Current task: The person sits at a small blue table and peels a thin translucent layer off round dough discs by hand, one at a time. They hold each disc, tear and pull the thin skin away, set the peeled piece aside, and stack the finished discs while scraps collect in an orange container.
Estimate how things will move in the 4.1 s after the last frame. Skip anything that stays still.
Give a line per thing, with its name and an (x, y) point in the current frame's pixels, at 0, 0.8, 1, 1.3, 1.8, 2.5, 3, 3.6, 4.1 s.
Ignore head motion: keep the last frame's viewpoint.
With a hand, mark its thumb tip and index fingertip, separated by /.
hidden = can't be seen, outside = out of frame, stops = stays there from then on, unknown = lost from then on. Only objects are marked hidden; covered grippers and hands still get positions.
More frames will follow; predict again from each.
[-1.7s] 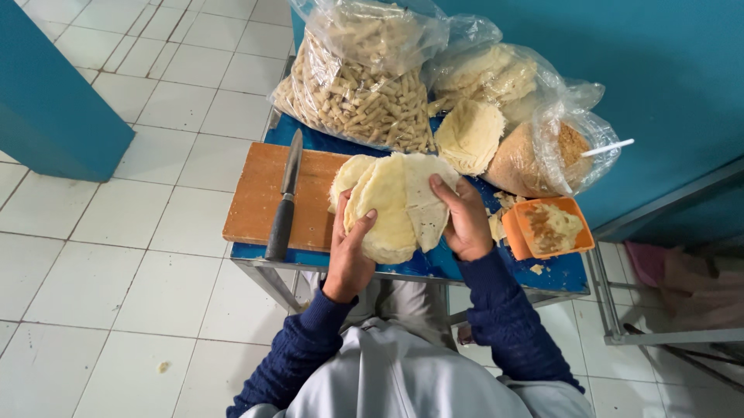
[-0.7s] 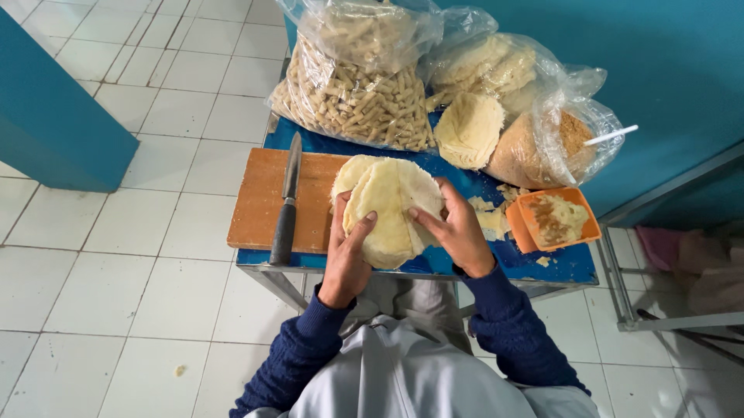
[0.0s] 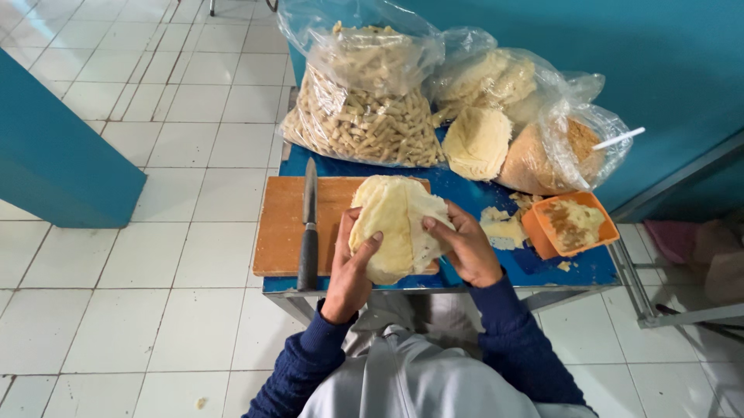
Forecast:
stack of round dough sheets: (392, 228) (381, 232) (371, 230) (338, 223) (291, 217) (386, 199) (400, 207) (418, 209) (419, 210)
thin translucent dough sheet: (428, 225) (428, 219) (425, 219) (432, 215) (393, 205) hidden hidden (367, 205) (367, 205)
left hand: (380, 236)/(373, 210) (366, 238)/(357, 213) (351, 239)/(344, 208) (311, 238)/(309, 209) (244, 244)/(259, 207) (340, 215)/(370, 186) (353, 203)/(385, 182) (385, 210)/(401, 190) (421, 231)/(411, 195)
right hand: (426, 222)/(422, 207) (443, 214)/(431, 202) (449, 211)/(431, 205) (467, 207)/(449, 199) (402, 227)/(385, 204) (404, 225)/(403, 203) (420, 243)/(416, 228) (432, 225)/(434, 220) (439, 213)/(438, 216)

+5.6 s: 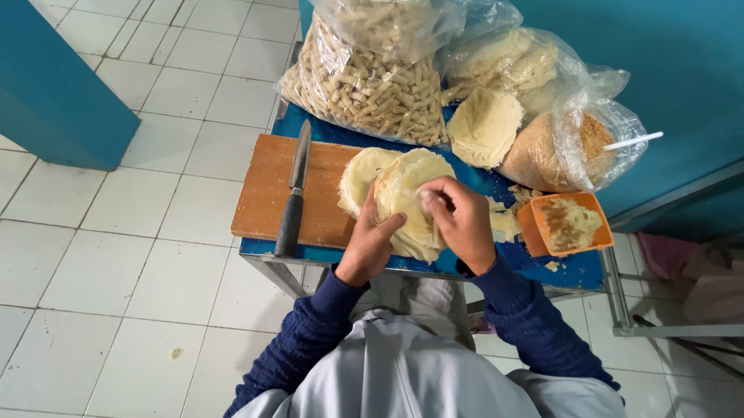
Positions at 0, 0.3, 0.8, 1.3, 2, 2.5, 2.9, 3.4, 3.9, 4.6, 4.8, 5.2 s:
stack of round dough sheets: (412, 201) (404, 201) (403, 198) (398, 197) (380, 189) (365, 187) (334, 176) (282, 167) (341, 171) (385, 182) (385, 180) (391, 190)
thin translucent dough sheet: (421, 186) (423, 187) (429, 190) (428, 190) (428, 195) (432, 206) (449, 203) (389, 181) hidden hidden hidden hidden
left hand: (402, 217)/(387, 172) (399, 219)/(385, 172) (398, 219)/(386, 172) (393, 220)/(380, 175) (367, 214)/(361, 177) (343, 207)/(339, 173) (303, 195)/(307, 162) (256, 195)/(253, 165) (304, 179)/(320, 155) (382, 210)/(374, 166) (383, 204)/(375, 164) (392, 210)/(382, 171)
right hand: (428, 196)/(427, 193) (437, 186)/(432, 186) (438, 177)/(442, 178) (428, 178)/(436, 169) (450, 193)/(449, 183) (464, 213)/(459, 202) (493, 194)/(482, 188) (391, 204)/(379, 185) (407, 205)/(406, 182) (404, 214)/(410, 201) (396, 226)/(404, 209) (425, 182)/(422, 185)

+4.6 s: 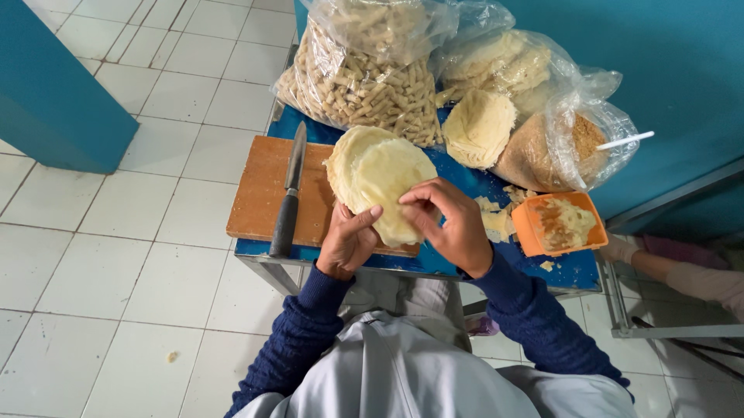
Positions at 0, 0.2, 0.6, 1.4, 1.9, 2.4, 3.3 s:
stack of round dough sheets: (380, 183) (380, 182) (386, 191) (376, 197) (324, 191) (264, 178) (369, 173)
thin translucent dough sheet: (393, 189) (393, 185) (404, 183) (436, 189) (462, 190) (382, 185) hidden
left hand: (378, 211)/(370, 167) (379, 204)/(371, 166) (387, 211)/(378, 173) (367, 215)/(360, 172) (305, 213)/(301, 172) (248, 208)/(233, 170) (348, 186)/(351, 157)
right hand: (399, 215)/(405, 201) (391, 227)/(399, 209) (421, 183)/(418, 186) (458, 173)/(444, 166) (494, 175)/(484, 170) (375, 214)/(364, 192) (384, 206)/(389, 194)

